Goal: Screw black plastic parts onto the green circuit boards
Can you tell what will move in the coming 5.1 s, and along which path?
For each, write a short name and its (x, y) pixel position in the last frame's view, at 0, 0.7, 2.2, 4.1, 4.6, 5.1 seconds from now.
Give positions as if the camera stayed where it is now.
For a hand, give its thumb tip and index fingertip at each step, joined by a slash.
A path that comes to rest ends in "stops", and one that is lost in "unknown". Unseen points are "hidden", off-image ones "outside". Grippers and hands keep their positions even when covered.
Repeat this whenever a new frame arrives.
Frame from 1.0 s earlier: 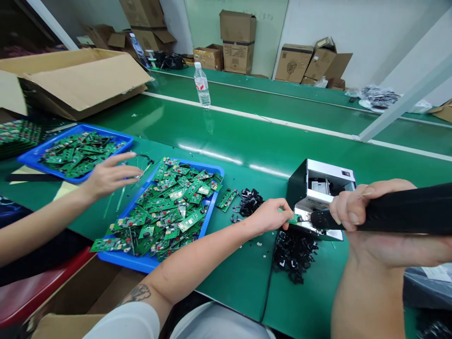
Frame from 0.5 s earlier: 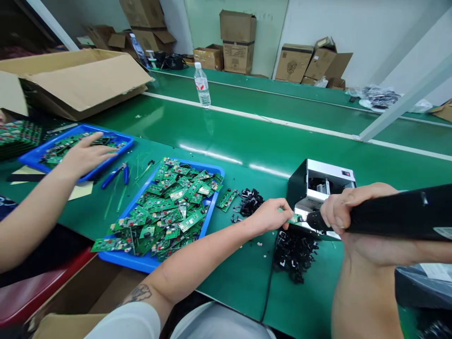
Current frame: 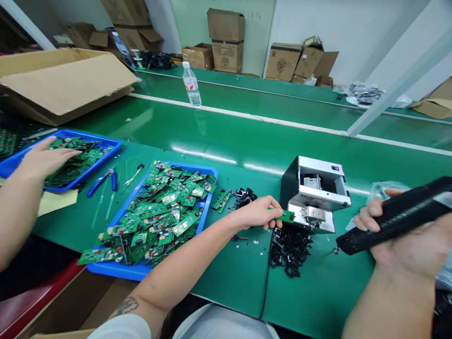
black electric screwdriver: (399, 215) (339, 234) (341, 225) (339, 236) (402, 249) (415, 214)
green circuit board: (285, 216) (276, 217) (286, 242) (283, 215) stops
left hand: (286, 215)/(282, 219) (284, 218)/(277, 214) (294, 247)/(296, 246) (286, 215)/(284, 216) (290, 215)/(283, 214) (290, 214)/(283, 213)
right hand: outside/(381, 197) (336, 222)/(340, 226) (303, 249)/(301, 246) (330, 229)/(342, 229) (425, 232)/(399, 229) outside/(372, 194)

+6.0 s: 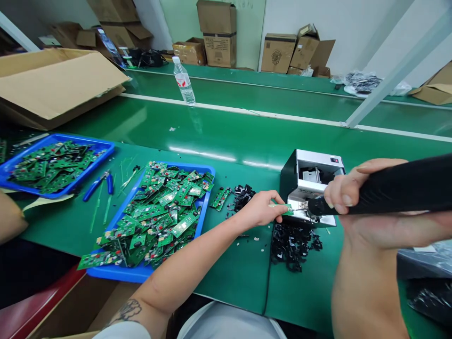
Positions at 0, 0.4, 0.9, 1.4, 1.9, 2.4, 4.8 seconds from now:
black electric screwdriver: (392, 189) (377, 177) (378, 177) (409, 201) (408, 205) (397, 199) (339, 225)
green circuit board: (285, 209) (284, 209) (285, 210) (286, 210) (286, 212) (285, 211) (274, 158)
left hand: (292, 208)/(284, 209) (291, 209)/(284, 210) (290, 209)/(284, 210) (290, 209)/(285, 211) (290, 210)/(285, 211) (291, 210)/(284, 211) (219, 199)/(224, 187)
right hand: outside/(346, 177) outside/(343, 172) outside/(335, 176) outside/(365, 193) outside/(362, 198) unknown

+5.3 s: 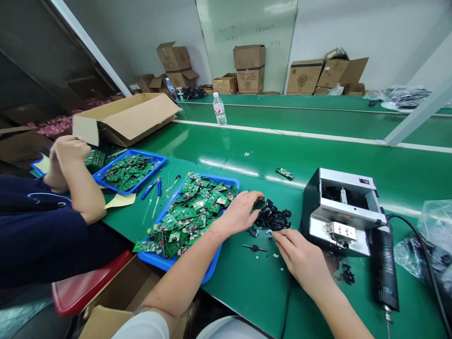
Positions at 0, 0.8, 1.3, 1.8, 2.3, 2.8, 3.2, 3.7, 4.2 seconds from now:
black electric screwdriver: (383, 264) (383, 264) (383, 264) (383, 264) (383, 264) (383, 264) (397, 257) outside outside
green circuit board: (258, 203) (276, 238) (275, 244) (276, 241) (277, 238) (296, 226) (305, 224) stops
small black plastic part: (273, 234) (286, 249) (290, 254) (292, 249) (294, 245) hidden hidden hidden hidden
left hand: (257, 210)/(264, 197) (279, 243)/(281, 241) (281, 250)/(279, 244) (283, 246)/(280, 242) (283, 241)/(285, 237) (299, 228)/(300, 226) (305, 225)/(304, 223) (308, 227)/(307, 225) (310, 227)/(309, 226)
right hand: (283, 242)/(275, 235) (284, 243)/(278, 247) (290, 243)/(284, 251) (294, 239)/(285, 245) (297, 236)/(286, 240) (392, 240)/(406, 244) (377, 242)/(380, 238) outside outside/(406, 216)

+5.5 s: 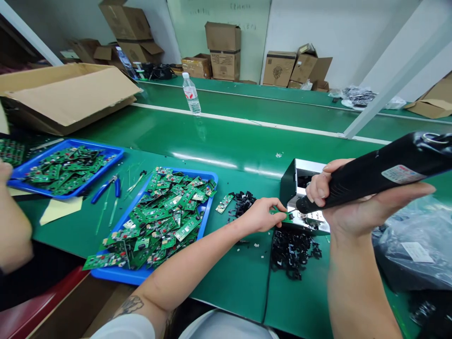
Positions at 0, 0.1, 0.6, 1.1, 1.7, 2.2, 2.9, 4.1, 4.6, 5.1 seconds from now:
black electric screwdriver: (367, 175) (363, 176) (362, 175) (423, 204) (405, 216) (377, 193) (370, 198) (350, 233) stops
green circuit board: (285, 216) (284, 216) (282, 214) (283, 216) (284, 215) (283, 216) (284, 216) (274, 218) (276, 223) (281, 233)
left hand: (287, 216)/(286, 216) (287, 217)/(286, 216) (285, 216)/(284, 216) (285, 216)/(284, 216) (286, 216)/(285, 216) (289, 217)/(286, 216) (288, 217)/(285, 217) (284, 220)/(281, 222) (284, 231)/(283, 228) (286, 241)/(288, 241)
right hand: outside/(328, 173) outside/(325, 173) (415, 192)/(317, 176) outside/(366, 202) outside/(362, 212) outside/(334, 192) outside/(327, 196) (328, 254)/(326, 248) (323, 250)/(323, 246) (319, 250)/(321, 249)

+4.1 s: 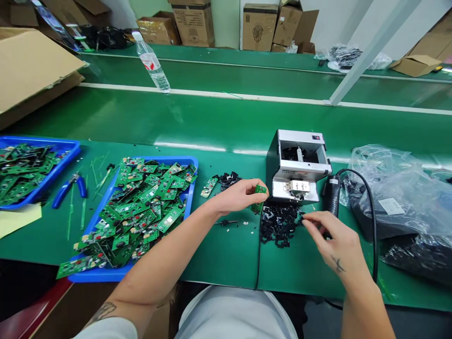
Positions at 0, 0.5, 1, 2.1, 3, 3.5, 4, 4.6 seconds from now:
black electric screwdriver: (333, 198) (333, 198) (333, 198) (333, 198) (333, 198) (333, 198) (387, 197) hidden
green circuit board: (259, 196) (263, 200) (267, 209) (271, 208) (271, 210) (269, 195) (267, 187) (270, 190)
small black plastic part: hidden (304, 217) (301, 216) (285, 207) (283, 211) hidden hidden hidden
left hand: (270, 196)/(267, 198) (270, 206)/(270, 203) (272, 215)/(275, 215) (281, 213)/(280, 207) (278, 211)/(279, 209) (272, 195)/(271, 195) (270, 190)/(267, 190) (276, 189)/(268, 189)
right hand: (313, 221)/(311, 216) (308, 217)/(309, 214) (305, 218)/(307, 217) (288, 207)/(284, 204) (284, 207)/(282, 207) (341, 186)/(340, 184) (349, 191)/(344, 183) outside/(371, 155)

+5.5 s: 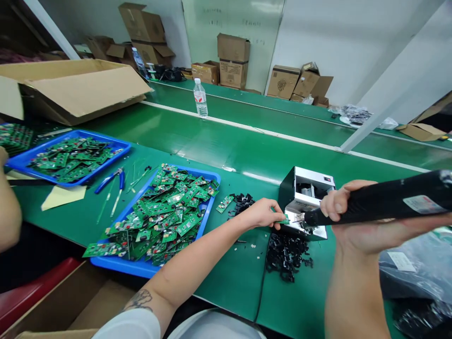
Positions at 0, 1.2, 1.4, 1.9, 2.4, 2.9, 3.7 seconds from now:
right hand: outside/(349, 191) (422, 198)/(321, 183) outside/(339, 189) outside/(351, 205) outside/(350, 211) outside/(357, 212) outside/(327, 212)

